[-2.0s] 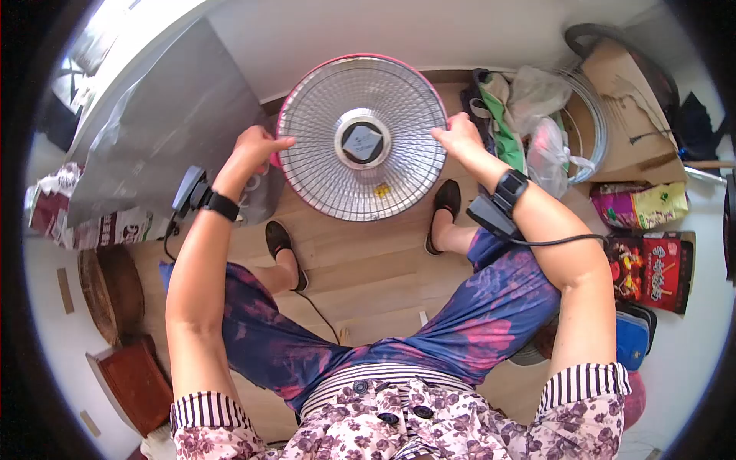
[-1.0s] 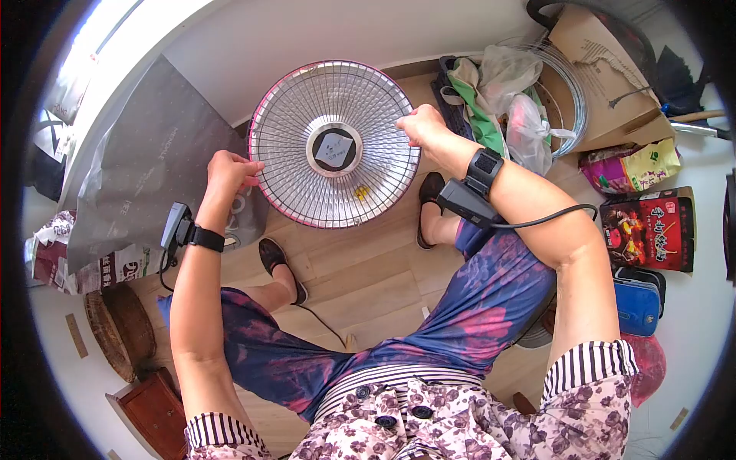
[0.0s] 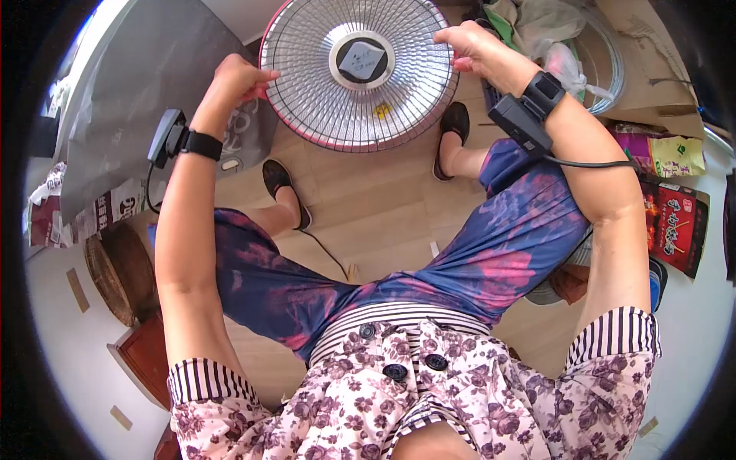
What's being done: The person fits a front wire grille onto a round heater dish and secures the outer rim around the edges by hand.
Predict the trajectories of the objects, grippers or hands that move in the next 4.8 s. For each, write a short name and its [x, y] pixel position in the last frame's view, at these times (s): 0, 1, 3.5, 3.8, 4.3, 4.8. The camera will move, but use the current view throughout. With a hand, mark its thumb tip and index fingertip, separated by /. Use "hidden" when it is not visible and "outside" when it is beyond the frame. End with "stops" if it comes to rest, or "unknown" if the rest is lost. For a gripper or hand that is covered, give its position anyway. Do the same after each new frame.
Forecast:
round wire grille with silver hub: [360, 61] [356, 55] [336, 10] outside outside [333, 4]
left hand: [276, 73]/[260, 84] [278, 64]/[263, 72] [207, 12]/[205, 25] [198, 11]/[202, 19] [182, 14]/[192, 29] [227, 31]/[228, 46]
right hand: [431, 37]/[433, 44] [425, 38]/[429, 43] [393, 135]/[407, 138] [411, 124]/[425, 130] outside outside

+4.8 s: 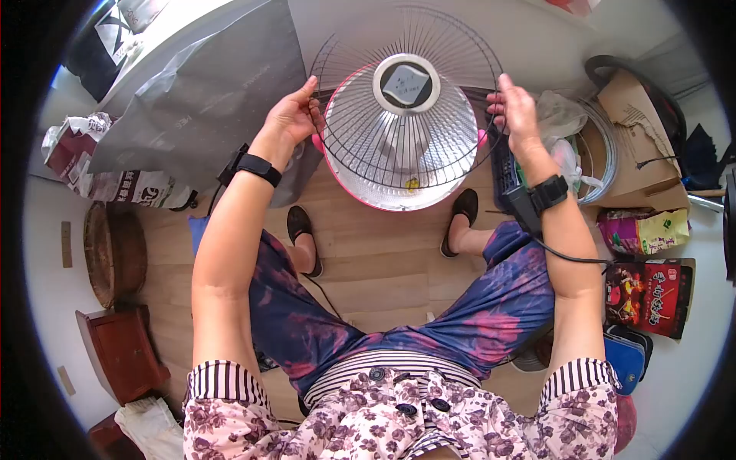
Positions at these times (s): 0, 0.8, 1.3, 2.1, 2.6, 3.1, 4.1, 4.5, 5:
round wire grille with silver hub: [406, 87] [405, 132] [404, 132] [404, 132] [405, 131] [404, 129] [404, 130] stops
left hand: [312, 78]/[309, 91] [338, 108]/[330, 111] [339, 110]/[324, 111] [362, 115]/[326, 99] [361, 114]/[331, 101] [364, 111]/[339, 102] [324, 143]/[334, 158] [324, 143]/[330, 144] [327, 148]/[326, 152]
right hand: [503, 76]/[496, 89] [465, 132]/[475, 151] [462, 133]/[478, 146] [461, 128]/[476, 143] [459, 148]/[460, 157] [458, 156]/[455, 157] [457, 157]/[456, 157] [457, 158]/[454, 158] [459, 146]/[458, 153]

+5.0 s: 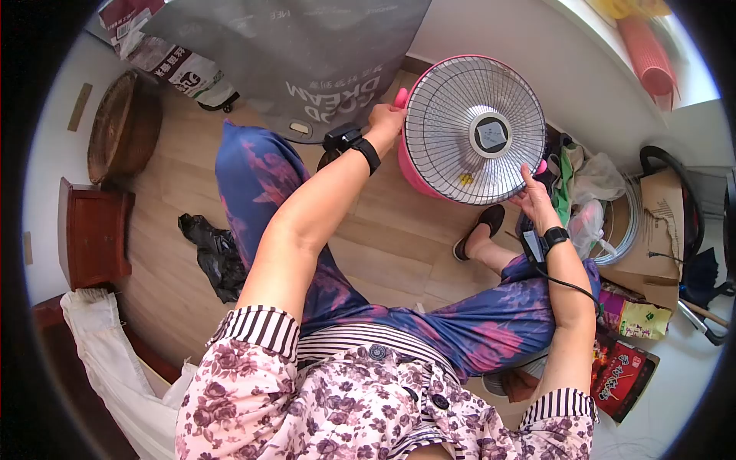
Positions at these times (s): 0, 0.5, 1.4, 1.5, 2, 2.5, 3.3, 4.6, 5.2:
pink round dish heater: [470, 131] [466, 136] [481, 148] [480, 149] [496, 156] [488, 151] [496, 157] stops
left hand: [405, 111]/[401, 114] [396, 123]/[396, 127] [410, 117]/[424, 125] [401, 118]/[417, 125] [452, 72]/[430, 72] [456, 84]/[447, 87] [465, 92]/[451, 84] [476, 108]/[453, 81] [471, 107]/[447, 76]
right hand: [523, 165]/[515, 171] [522, 166]/[511, 171] [536, 174]/[515, 166] [541, 180]/[522, 165] [541, 182]/[524, 170] [539, 179]/[522, 170] [550, 193]/[537, 177] [529, 195]/[519, 183] [531, 201]/[511, 183]

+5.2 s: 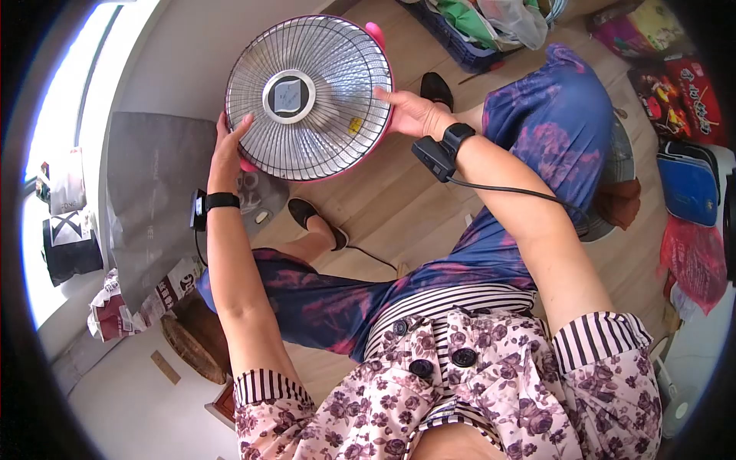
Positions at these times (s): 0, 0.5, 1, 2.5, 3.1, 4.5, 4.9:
round wire grille with silver hub: [294, 97] [294, 98] [293, 98] [292, 97] [288, 101] [276, 109] [278, 107]
pink round dish heater: [311, 99] [308, 100] [303, 104] [303, 110] [298, 111] [281, 120] [282, 119]
left hand: [249, 117]/[230, 114] [251, 118]/[229, 116] [248, 119]/[227, 116] [316, 171]/[325, 161] [312, 174]/[320, 162] [310, 168]/[315, 159] [315, 167]/[321, 165]
right hand: [378, 86]/[356, 91] [373, 106]/[357, 98] [363, 105]/[352, 94] [356, 103]/[346, 105] [351, 103]/[345, 101] [292, 125]/[241, 99] [290, 119]/[241, 97]

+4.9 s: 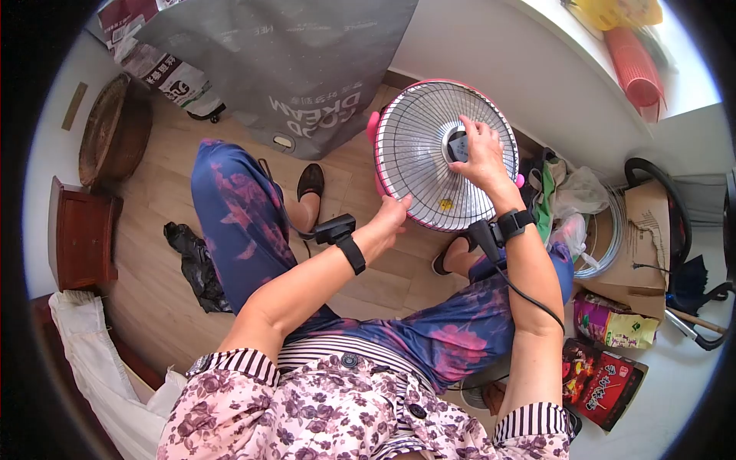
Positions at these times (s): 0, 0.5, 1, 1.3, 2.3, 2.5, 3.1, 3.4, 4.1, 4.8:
left hand: [408, 195]/[401, 196] [409, 193]/[407, 194] [408, 193]/[404, 193] [395, 186]/[371, 170] [420, 169]/[404, 123] [419, 169]/[407, 123] [418, 170]/[405, 125] [381, 135]/[374, 124] [382, 164]/[382, 160] [386, 167]/[386, 166]
right hand: [457, 166]/[465, 118] [465, 151]/[476, 108] [462, 167]/[468, 123] [508, 146]/[527, 136] [501, 164]/[524, 158] [499, 166]/[522, 159] [499, 168]/[524, 161] [500, 168]/[520, 159] [496, 166]/[524, 157] [485, 169]/[507, 162]

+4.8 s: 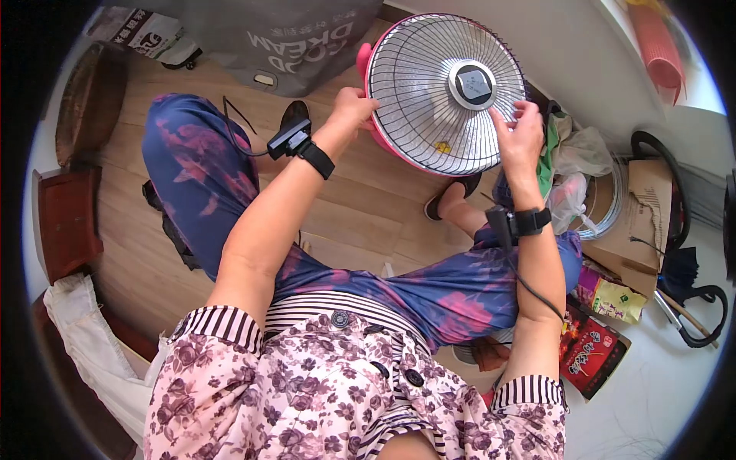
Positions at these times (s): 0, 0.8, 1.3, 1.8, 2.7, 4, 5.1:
pink round dish heater: [442, 97] [441, 95] [443, 96] [443, 96] [447, 95] [460, 94] [455, 86]
left hand: [379, 103]/[378, 101] [375, 103]/[377, 102] [376, 102]/[380, 100] [373, 101]/[376, 99] [375, 99]/[380, 97] [393, 103]/[381, 92] [405, 108]/[390, 92]
right hand: [493, 111]/[517, 107] [456, 135]/[483, 110] [453, 139]/[482, 111] [456, 138]/[479, 114] [502, 137]/[488, 130] [489, 148]/[482, 140] [541, 85]/[529, 93]

